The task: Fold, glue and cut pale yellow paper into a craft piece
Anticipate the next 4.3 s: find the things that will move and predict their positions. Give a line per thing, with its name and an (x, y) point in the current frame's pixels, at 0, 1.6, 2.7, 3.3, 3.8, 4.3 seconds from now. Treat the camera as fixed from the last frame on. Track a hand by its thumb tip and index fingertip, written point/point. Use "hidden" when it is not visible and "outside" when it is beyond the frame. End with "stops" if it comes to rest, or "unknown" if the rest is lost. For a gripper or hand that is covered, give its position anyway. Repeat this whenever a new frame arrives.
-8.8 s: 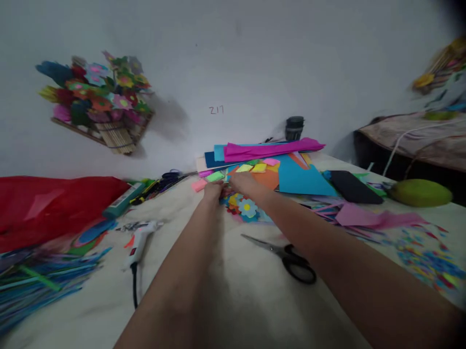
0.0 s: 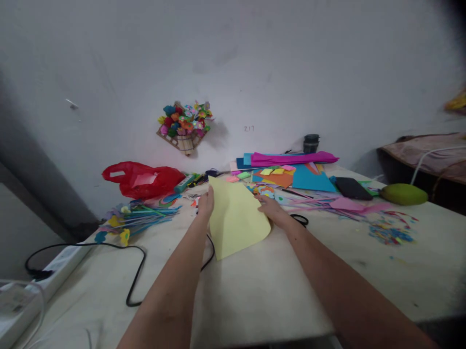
pale yellow paper sheet: (235, 217) (235, 222) (236, 206) (230, 205) stops
left hand: (212, 187)/(217, 196) (245, 218)/(238, 205) (252, 238)/(249, 217) (248, 225)/(247, 217) (242, 213)/(233, 222) (245, 223)/(245, 225)
right hand: (259, 211)/(253, 198) (256, 214)/(249, 210) (257, 206)/(252, 202) (255, 207)/(253, 207) (253, 199)/(257, 206) (268, 208)/(263, 202)

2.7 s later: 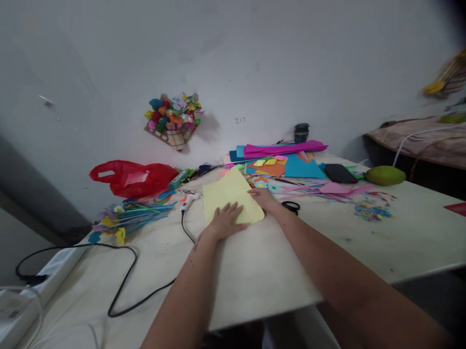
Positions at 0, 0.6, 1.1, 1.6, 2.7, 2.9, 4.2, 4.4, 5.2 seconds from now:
pale yellow paper sheet: (231, 198) (225, 197) (225, 196) (228, 196) (225, 195) stops
left hand: (248, 226)/(244, 207) (244, 215)/(242, 208) (237, 204)/(229, 214) (241, 214)/(241, 216) (245, 217)/(242, 206) (242, 212)/(241, 204) (236, 215)/(235, 215) (235, 215)/(234, 216) (233, 212)/(234, 212)
right hand: (251, 196)/(246, 193) (249, 198)/(248, 197) (247, 190)/(251, 196) (262, 197)/(257, 193) (250, 205)/(248, 207) (245, 208)/(244, 208) (241, 211)/(241, 212) stops

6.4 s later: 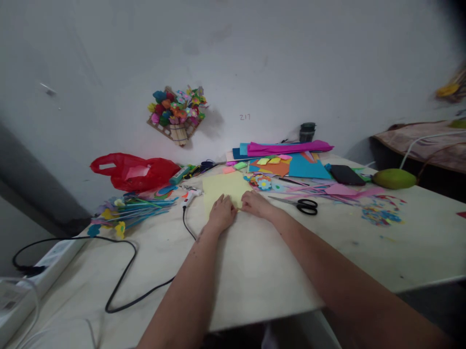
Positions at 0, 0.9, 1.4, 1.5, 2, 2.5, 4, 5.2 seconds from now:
left hand: (235, 210)/(234, 208) (239, 208)/(234, 199) (237, 208)/(234, 200) (237, 208)/(235, 201) (239, 208)/(235, 201) (238, 208)/(237, 200) (237, 207)/(237, 204) (239, 208)/(240, 204)

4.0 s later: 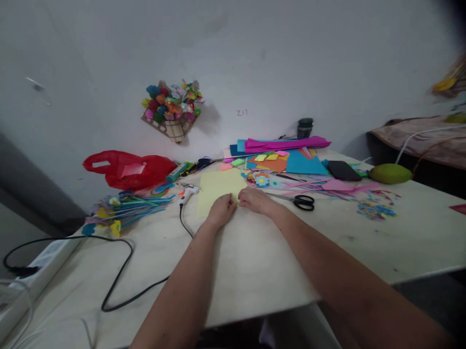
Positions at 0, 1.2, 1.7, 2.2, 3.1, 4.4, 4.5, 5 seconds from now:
right hand: (242, 204)/(240, 203) (244, 205)/(245, 206) (245, 203)/(246, 204) (247, 205)/(247, 205) (249, 204)/(251, 203) (249, 193)/(255, 194) (249, 192)/(254, 194) (243, 204)/(242, 203)

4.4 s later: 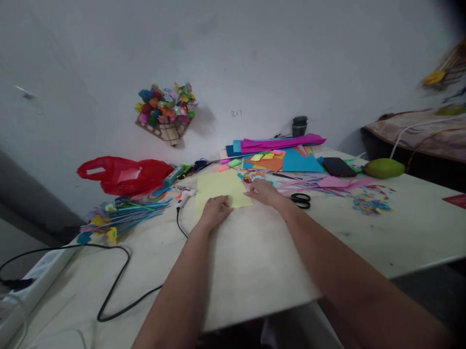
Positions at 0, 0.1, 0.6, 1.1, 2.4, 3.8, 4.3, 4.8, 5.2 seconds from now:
pale yellow paper sheet: (221, 190) (221, 190) (219, 189) (221, 189) (221, 189) (226, 175) (238, 175) (234, 174) (226, 178)
left hand: (231, 210)/(230, 206) (230, 209)/(231, 205) (232, 205)/(233, 205) (230, 210)/(228, 212) (225, 214)/(223, 213) (211, 193)/(187, 187) (204, 190)/(177, 177) (199, 188)/(197, 183) (193, 186)/(192, 186)
right hand: (246, 194)/(252, 194) (246, 193)/(251, 194) (241, 205)/(240, 204) (243, 206)/(242, 205) (242, 208)/(242, 207) (250, 178)/(246, 176) (269, 168)/(268, 169) (272, 163)/(263, 159) (266, 167)/(261, 164)

